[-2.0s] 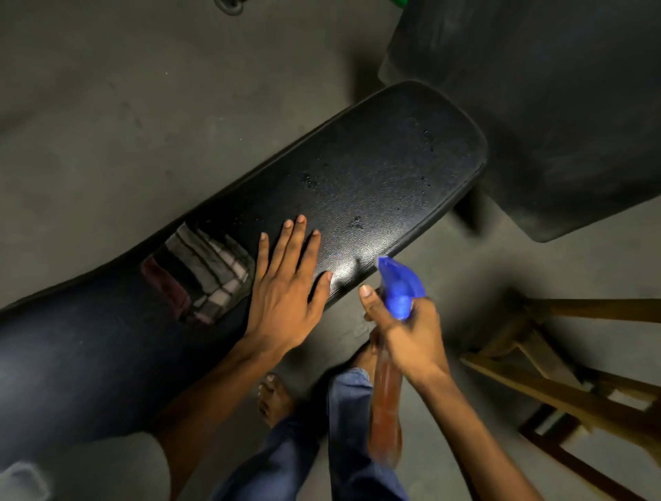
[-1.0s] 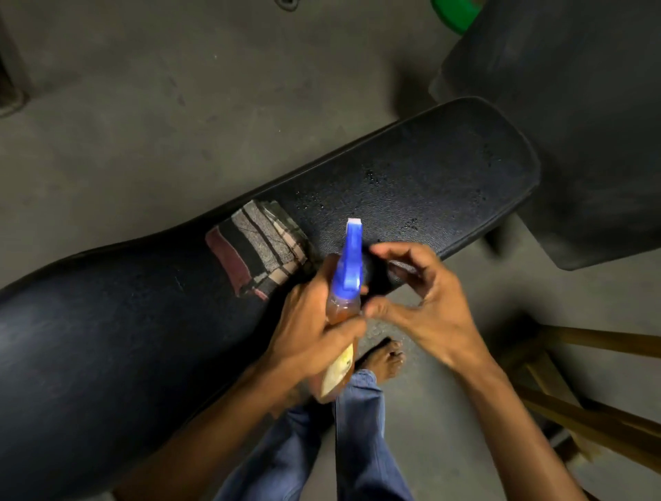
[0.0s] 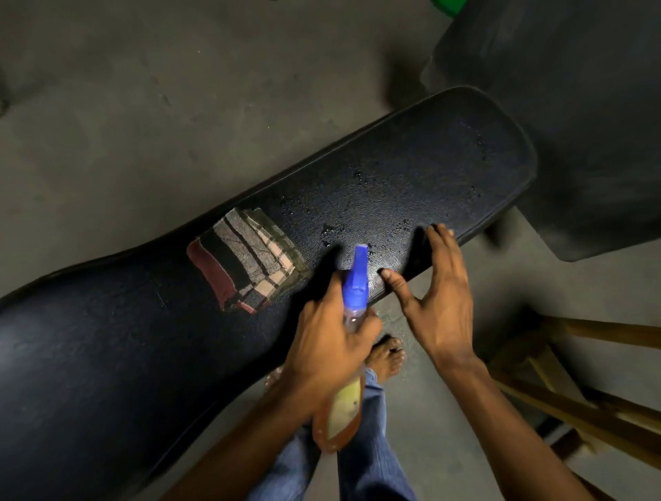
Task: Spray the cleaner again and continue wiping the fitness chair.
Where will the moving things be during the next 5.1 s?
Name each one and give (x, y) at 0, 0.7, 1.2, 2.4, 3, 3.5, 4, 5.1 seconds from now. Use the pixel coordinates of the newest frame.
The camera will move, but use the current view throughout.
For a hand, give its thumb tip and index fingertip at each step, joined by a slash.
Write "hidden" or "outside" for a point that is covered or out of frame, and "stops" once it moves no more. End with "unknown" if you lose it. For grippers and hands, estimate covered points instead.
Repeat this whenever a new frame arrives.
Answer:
spray bottle with blue nozzle: (348, 346) (385, 348) (276, 342) (106, 330) (19, 390) stops
folded striped rag: (247, 259) (247, 259) (247, 259) (247, 259) (248, 257) (307, 231) (345, 219) (408, 144)
left hand: (374, 309)/(350, 269) (433, 316)/(416, 302) (269, 310)/(238, 255) outside (182, 267)/(165, 240) (235, 259)/(218, 227) (259, 229)/(241, 203) (358, 153)/(353, 128)
right hand: (385, 266)/(431, 226) (409, 254)/(449, 218) (300, 262)/(304, 231) (42, 315)/(13, 294) (195, 256)/(192, 223) (266, 219)/(269, 188) (310, 204)/(309, 177) (381, 124)/(375, 103)

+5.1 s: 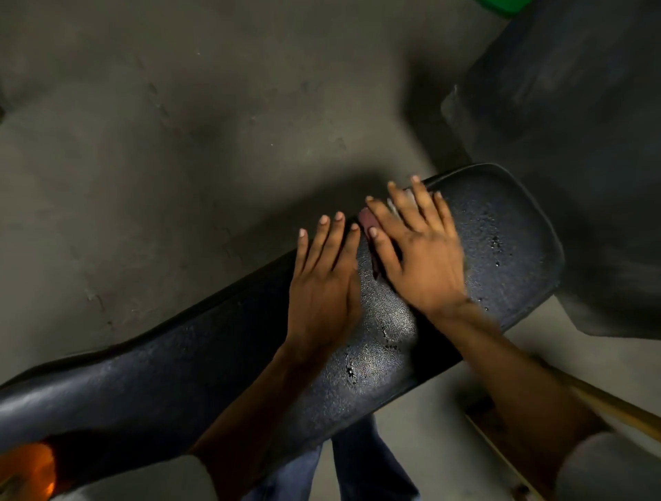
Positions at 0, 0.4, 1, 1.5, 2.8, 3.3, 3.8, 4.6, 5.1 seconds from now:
folded striped rag: (410, 238) (450, 239) (470, 261) (489, 269) (424, 307) (376, 335) (346, 343) (236, 412) (194, 443)
left hand: (348, 262)/(345, 224) (382, 261)/(378, 222) (409, 266)/(407, 223) (411, 268)/(409, 224) (328, 331)/(321, 289) (276, 365)/(267, 323) (233, 382)/(221, 339) (158, 460)/(142, 415) (211, 472)/(177, 432)
right hand: (377, 226)/(374, 193) (422, 217)/(431, 184) (449, 245)/(460, 212) (463, 256)/(471, 221) (393, 297)/(407, 258) (341, 329)/(354, 286) (306, 337)/(318, 295) (190, 438)/(178, 396) (241, 403)/(222, 372)

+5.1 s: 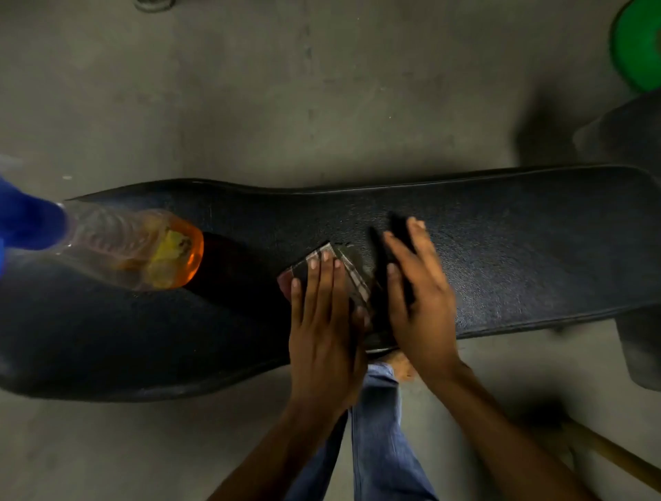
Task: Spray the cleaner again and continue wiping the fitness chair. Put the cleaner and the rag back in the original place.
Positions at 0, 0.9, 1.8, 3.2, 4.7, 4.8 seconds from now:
spray bottle with blue nozzle: (98, 242) (98, 242) (98, 242) (98, 242) outside outside
folded striped rag: (328, 287) (404, 267) (436, 249) (307, 245) outside outside
left hand: (352, 307)/(332, 264) (421, 280)/(426, 241) (373, 256)/(362, 221) (178, 297)/(117, 309) unknown
right hand: (395, 263)/(391, 230) (457, 257)/(468, 222) (403, 246)/(446, 211) (298, 249)/(335, 232) outside outside

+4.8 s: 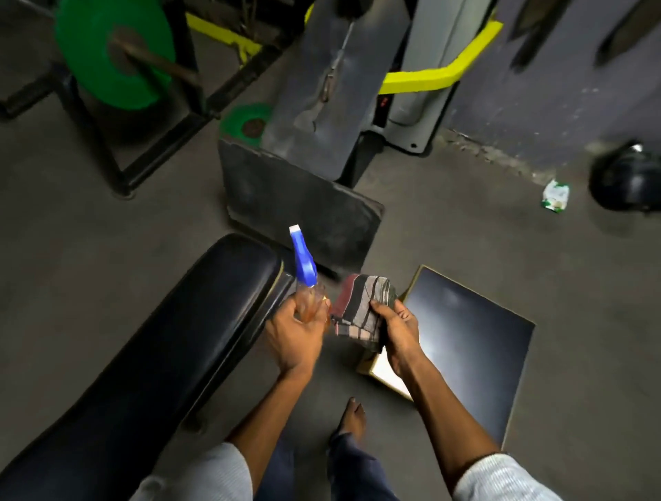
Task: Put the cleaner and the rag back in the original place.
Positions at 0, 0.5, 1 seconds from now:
spray bottle with blue nozzle: (308, 291) (412, 315) (421, 325)
folded striped rag: (364, 307) (447, 350) (453, 363)
left hand: (326, 301)/(311, 307) (433, 320)/(415, 324) (437, 332)/(424, 330)
right hand: (371, 306)/(372, 295) (455, 350)/(456, 341) (468, 374)/(485, 364)

